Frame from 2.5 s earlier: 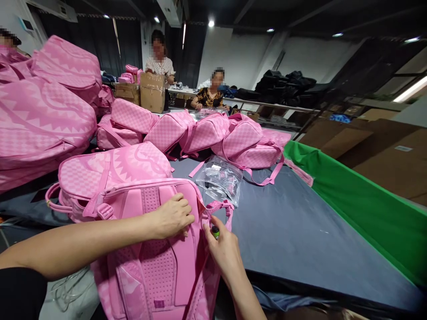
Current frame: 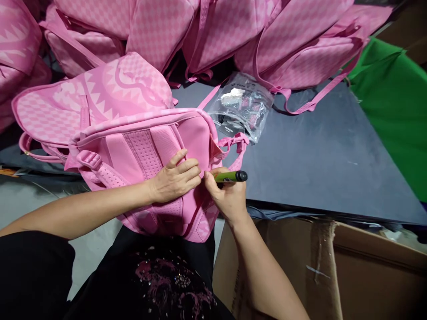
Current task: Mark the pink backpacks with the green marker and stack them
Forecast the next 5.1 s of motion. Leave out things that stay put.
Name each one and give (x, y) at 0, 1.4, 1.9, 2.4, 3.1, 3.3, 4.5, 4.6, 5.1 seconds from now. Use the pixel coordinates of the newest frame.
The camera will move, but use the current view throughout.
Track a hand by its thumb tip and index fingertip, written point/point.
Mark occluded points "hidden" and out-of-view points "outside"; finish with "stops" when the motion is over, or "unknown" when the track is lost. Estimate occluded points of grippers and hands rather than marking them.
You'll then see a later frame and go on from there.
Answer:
green marker: (228, 177) (213, 175) hidden hidden (202, 244) (205, 233) (207, 209) (208, 209) (205, 155)
pink backpack: (152, 173) (174, 176) (168, 183) (174, 245) (189, 226) (186, 216) (184, 212) (186, 211) (191, 202)
left hand: (197, 176)/(195, 179) (193, 180)/(195, 178) (178, 166)/(179, 167) (198, 230)/(178, 215) (186, 169)/(206, 124) (196, 178)/(240, 146) (187, 166)/(223, 139) (187, 165)/(221, 140) (187, 164)/(210, 130)

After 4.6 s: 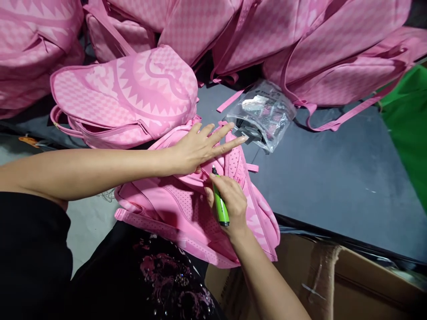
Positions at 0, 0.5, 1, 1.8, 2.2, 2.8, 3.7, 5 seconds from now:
green marker: (220, 201) (222, 151) (215, 154) (216, 155) (227, 171) (214, 171) (210, 174) (195, 172)
pink backpack: (197, 200) (201, 195) (198, 192) (201, 192) (194, 194) (193, 195) (192, 195) (201, 198)
left hand: (203, 157)/(245, 137) (203, 157)/(234, 126) (193, 159)/(221, 125) (196, 158)/(225, 130) (196, 150)/(221, 127) (191, 154)/(211, 126) (191, 154)/(210, 126) (164, 151)/(197, 119)
right hand: (209, 186)/(207, 172) (209, 155)/(221, 133) (208, 165)/(218, 138) (209, 160)/(217, 139) (215, 168)/(215, 163) (204, 171)/(195, 168) (201, 172)/(194, 167) (187, 171)/(183, 161)

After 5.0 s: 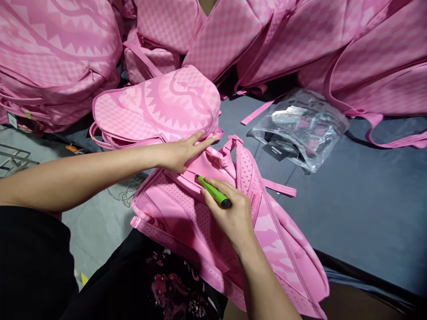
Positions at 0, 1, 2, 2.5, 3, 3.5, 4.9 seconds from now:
green marker: (213, 192) (200, 192) (190, 181) (193, 176) (290, 147) hidden (196, 184)
pink backpack: (220, 222) (225, 222) (214, 218) (206, 219) (205, 207) (198, 198) (193, 215)
left hand: (181, 166)/(217, 136) (176, 164)/(197, 132) (178, 162)/(198, 134) (179, 161)/(196, 134) (178, 161)/(197, 135) (186, 164)/(200, 132) (171, 181)/(166, 156)
right hand: (205, 190)/(201, 179) (191, 188)/(187, 179) (185, 179)/(184, 172) (189, 174)/(185, 172) (285, 145)/(286, 148) unknown

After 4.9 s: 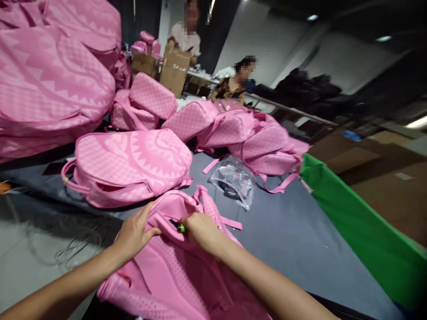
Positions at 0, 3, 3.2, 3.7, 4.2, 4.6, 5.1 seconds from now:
green marker: (183, 228) (259, 268) (243, 258) (218, 256) (242, 264) (229, 263) (280, 277)
pink backpack: (180, 262) (203, 82) stops
pink backpack: (132, 164) (181, 212) (185, 235) (178, 235) (185, 243) (182, 241) (177, 231)
left hand: (159, 226)/(157, 200) (142, 161)/(134, 165) (134, 189)/(125, 175) (170, 247)/(172, 223) (229, 242)/(218, 227) (215, 195)/(207, 185) (207, 237)/(208, 223)
right hand: (187, 229)/(186, 230) (243, 263)/(235, 238) (236, 257)/(231, 238) (220, 256)/(219, 253) (229, 259)/(227, 257) (223, 256)/(220, 257) (296, 268)/(249, 248)

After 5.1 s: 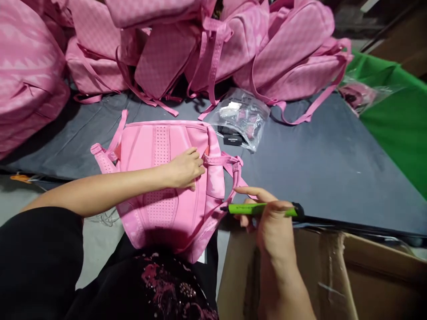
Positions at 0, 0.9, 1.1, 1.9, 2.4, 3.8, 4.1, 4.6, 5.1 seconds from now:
green marker: (262, 210) (217, 189) (216, 189) (218, 185) (217, 189) (216, 238) (195, 217) (193, 217) (204, 194)
pink backpack: (170, 187) (165, 175) (165, 174) (165, 172) (165, 174) (183, 245) (186, 238) (182, 219) (183, 212)
left hand: (195, 187)/(195, 173) (195, 177)/(192, 180) (195, 178)/(192, 179) (195, 178)/(191, 178) (195, 179)/(191, 178) (184, 200)/(180, 199) (170, 168)/(188, 133) (174, 170)/(203, 140) (178, 162)/(200, 142)
right hand: (278, 198)/(234, 188) (201, 179)/(202, 183) (200, 178)/(201, 182) (200, 177)/(202, 182) (200, 178)/(202, 182) (201, 215)/(193, 208) (183, 199)/(180, 186) (179, 207)/(176, 194) (189, 191)/(192, 180)

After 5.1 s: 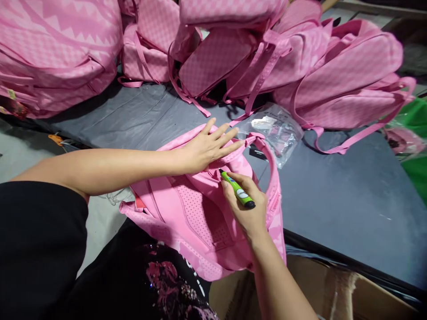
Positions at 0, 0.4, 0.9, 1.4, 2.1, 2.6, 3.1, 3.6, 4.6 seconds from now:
green marker: (238, 190) (235, 185) (236, 187) (233, 184) (227, 179) (226, 179) (224, 178) (186, 194) (182, 177)
pink backpack: (207, 203) (209, 196) (208, 192) (209, 193) (207, 190) (203, 188) (206, 193) (208, 208) (197, 202)
left hand: (213, 157)/(243, 143) (212, 157)/(239, 137) (225, 158)/(259, 149) (217, 153)/(246, 140) (223, 153)/(243, 135) (220, 151)/(242, 135) (207, 151)/(241, 136) (154, 176)/(177, 142) (154, 164)/(163, 132)
right hand: (224, 183)/(227, 176) (221, 180)/(213, 179) (226, 182)/(218, 178) (223, 179)/(216, 173) (220, 176)/(215, 171) (217, 173)/(214, 171) (216, 173)/(212, 171) (180, 193)/(176, 193) (173, 175)/(172, 174)

